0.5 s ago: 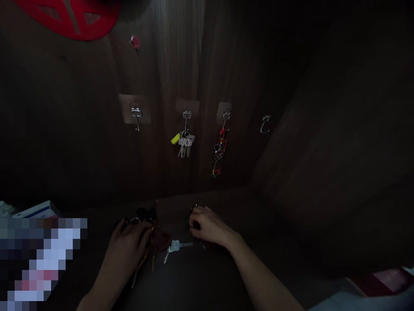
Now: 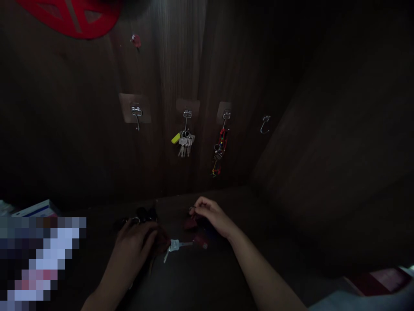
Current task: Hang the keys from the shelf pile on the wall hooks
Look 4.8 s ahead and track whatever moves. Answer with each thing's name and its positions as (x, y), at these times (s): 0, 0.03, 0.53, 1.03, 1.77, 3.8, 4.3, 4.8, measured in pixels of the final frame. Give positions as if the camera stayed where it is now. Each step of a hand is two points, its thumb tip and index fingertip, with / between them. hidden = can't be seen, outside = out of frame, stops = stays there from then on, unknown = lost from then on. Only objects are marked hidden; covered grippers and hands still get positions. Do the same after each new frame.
keyring with red tag: (191, 219) (191, 219) (187, 234) (186, 228) (175, 229) (221, 163) stops
left hand: (155, 232)/(160, 228) (156, 232)/(160, 228) (172, 238)/(176, 221) (173, 232)/(179, 232) (167, 224)/(171, 222) unknown
right hand: (194, 208)/(197, 211) (194, 208)/(197, 210) (182, 226)/(185, 225) (183, 221)/(182, 219) (171, 234)/(167, 229) (220, 147)/(227, 147) (217, 182)/(225, 176) (203, 203)/(200, 202)

